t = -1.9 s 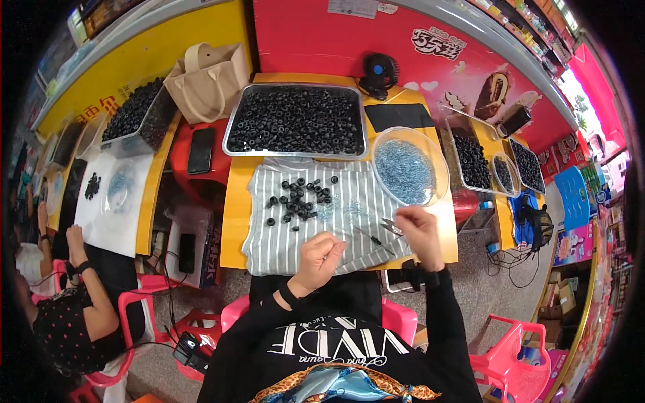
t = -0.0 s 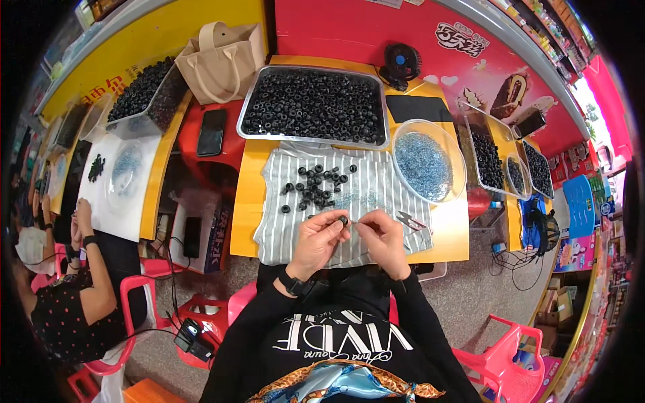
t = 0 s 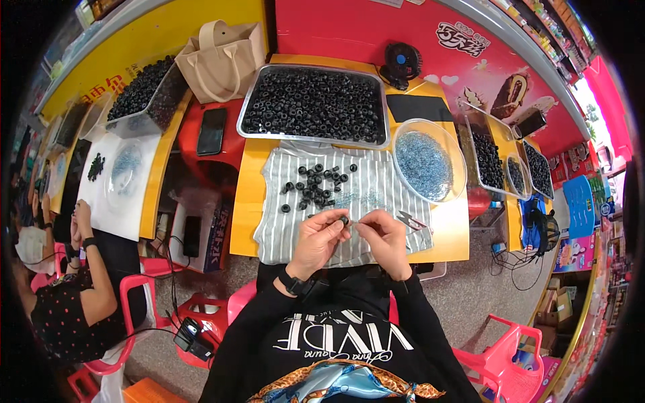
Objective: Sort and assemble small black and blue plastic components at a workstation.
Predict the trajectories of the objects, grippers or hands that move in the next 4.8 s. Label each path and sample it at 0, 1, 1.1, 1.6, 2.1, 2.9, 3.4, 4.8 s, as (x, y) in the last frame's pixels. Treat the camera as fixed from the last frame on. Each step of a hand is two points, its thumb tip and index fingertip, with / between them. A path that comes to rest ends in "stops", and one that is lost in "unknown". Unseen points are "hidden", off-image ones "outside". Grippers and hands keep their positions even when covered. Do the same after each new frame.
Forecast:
black plastic ring cap: (344, 221) (347, 226) (348, 225) (348, 227) (344, 261) (333, 237) (337, 240) (339, 241)
left hand: (339, 223)/(346, 212) (342, 229)/(350, 217) (343, 228)/(350, 216) (343, 231)/(351, 220) (339, 261)/(349, 260) (326, 238)/(335, 232) (332, 243)/(340, 232) (337, 246)/(339, 238)
right hand: (359, 227)/(361, 223) (349, 229)/(353, 231) (352, 228)/(354, 228) (354, 227)/(356, 229) (342, 224)/(343, 215) (350, 239)/(353, 233) (342, 249)/(346, 242) (336, 251)/(347, 247)

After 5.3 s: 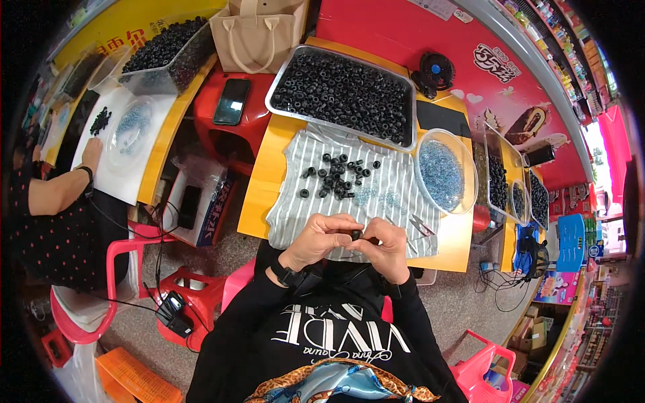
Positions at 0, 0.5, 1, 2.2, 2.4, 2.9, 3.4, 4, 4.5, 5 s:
black plastic ring cap: (356, 235) (351, 236) (346, 223) (346, 221) (343, 226) (337, 211) (337, 210) (339, 209) (345, 199) (344, 207)
thin metal pick with black grip: hidden (403, 235) (399, 228) (356, 231) (354, 233) (382, 215) (390, 219) stops
left hand: (349, 240)/(359, 227) (347, 238)/(358, 233) (341, 224)/(353, 221) (347, 228)/(352, 218) (347, 231)/(351, 222) (331, 209)/(340, 201) (330, 213)/(340, 200) (332, 211)/(342, 198) (339, 201)/(348, 191) (338, 205)/(349, 198)
right hand: (350, 244)/(366, 242) (348, 245)/(363, 243) (402, 231)/(405, 229) (363, 249)/(363, 236) (362, 249)/(361, 238) (389, 226)/(389, 220) (314, 259)/(309, 250) (324, 285)/(325, 283) (329, 290)/(322, 285) (356, 261)/(354, 252)

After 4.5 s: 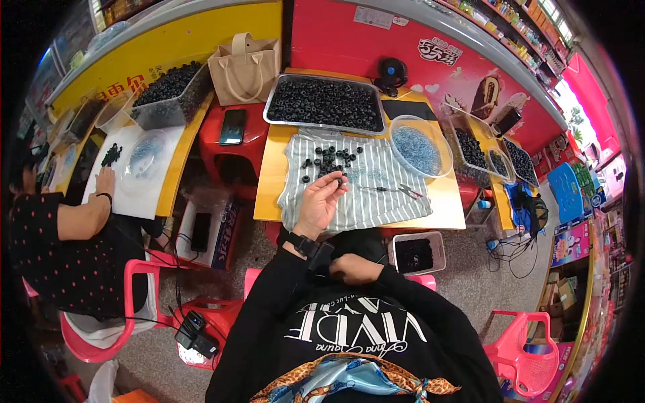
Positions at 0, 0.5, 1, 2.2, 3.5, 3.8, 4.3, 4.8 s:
black plastic ring cap: (339, 181) (338, 187) (342, 198) (348, 201) (349, 201) (348, 203) (342, 198) (339, 197)
small black plastic insert: hidden hidden (359, 201) (352, 202) (351, 202) (351, 203) (343, 199) (339, 197)
left hand: (334, 183)/(339, 174) (333, 186)/(342, 179) (337, 196)/(345, 193) (343, 201)/(347, 194) (348, 204)/(352, 196) (347, 206)/(353, 197) (337, 195)/(347, 196) (334, 192)/(342, 187)
right hand: (343, 277)/(337, 274) (359, 227)/(356, 219) (362, 204)/(362, 198) (353, 208)/(356, 204) (351, 205)/(358, 205) (350, 210)/(363, 206) (343, 206)/(353, 201) (345, 203)/(345, 188)

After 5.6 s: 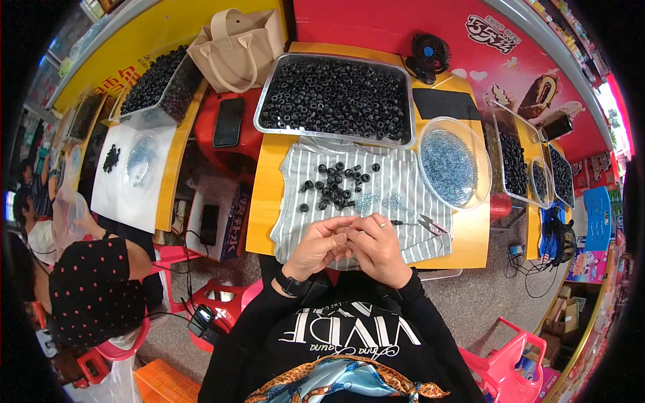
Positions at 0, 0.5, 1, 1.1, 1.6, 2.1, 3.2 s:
thin metal pick with black grip: (396, 223) (396, 223) (396, 223) (395, 223) (388, 224) (364, 238) (362, 241)
left hand: (344, 234)/(356, 219) (347, 240)/(359, 221) (334, 231)/(351, 221) (334, 229)/(351, 222) (336, 233)/(350, 228) (338, 232)/(349, 222) (355, 243)/(357, 227)
right hand: (355, 244)/(349, 233) (357, 249)/(352, 237) (364, 239)/(369, 226) (376, 234)/(381, 224) (392, 229)/(391, 226) (374, 249)/(370, 243) (373, 256)/(366, 241)

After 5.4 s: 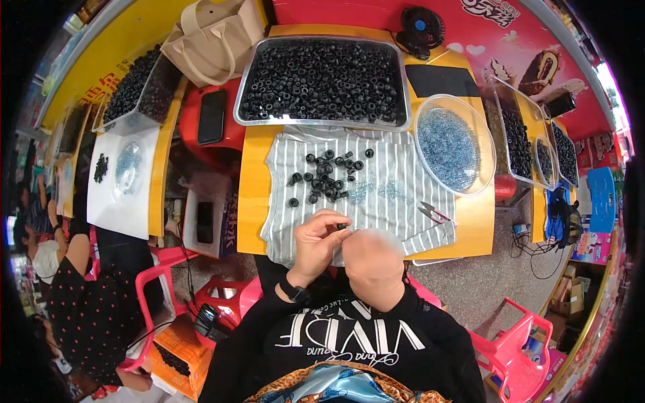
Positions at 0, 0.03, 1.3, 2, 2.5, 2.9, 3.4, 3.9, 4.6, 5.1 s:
black plastic ring cap: (341, 227) (340, 227) (349, 231) hidden hidden hidden hidden (347, 229) (348, 231) (360, 230)
left hand: (347, 233)/(349, 222) (347, 233)/(349, 222) (341, 227)/(355, 206) (387, 268)/(388, 251) (374, 259)/(378, 249) (377, 251)/(381, 244) (379, 253)/(384, 246) (330, 221)/(330, 209) (330, 217)/(333, 210) (333, 222)/(339, 214)
right hand: (353, 254)/(356, 244) (353, 253)/(356, 243) (352, 241)/(352, 225) (346, 250)/(342, 239) (338, 249)/(338, 237) (344, 239)/(341, 226) (348, 237)/(339, 223) (350, 234)/(351, 226) (351, 239)/(354, 232) (360, 237)/(362, 227)

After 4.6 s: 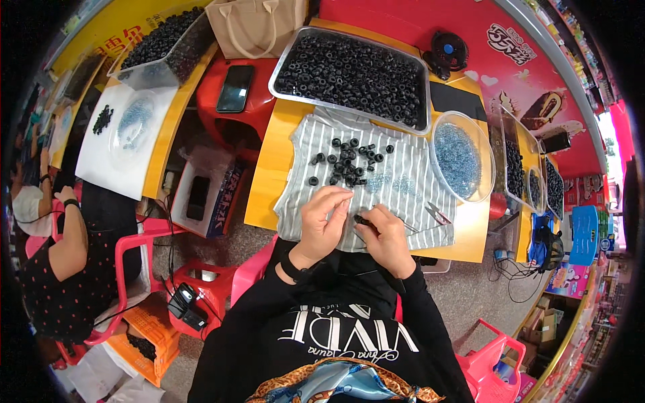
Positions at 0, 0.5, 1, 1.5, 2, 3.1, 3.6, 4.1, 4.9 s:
black plastic ring cap: (359, 219) (370, 219) (365, 224) (334, 204) (344, 215) (346, 215) (348, 219) (349, 223) (348, 225)
small black plastic insert: hidden (357, 216) (356, 217) (356, 218) (363, 213) (361, 218) (353, 222) (354, 226) (352, 228)
left hand: (346, 201)/(351, 194) (350, 205)/(356, 198) (354, 218)/(366, 208) (326, 205)/(335, 194) (338, 219)/(344, 206) (338, 218)/(346, 205) (344, 224)/(350, 211) (345, 227)/(350, 215) (345, 229)/(349, 219)

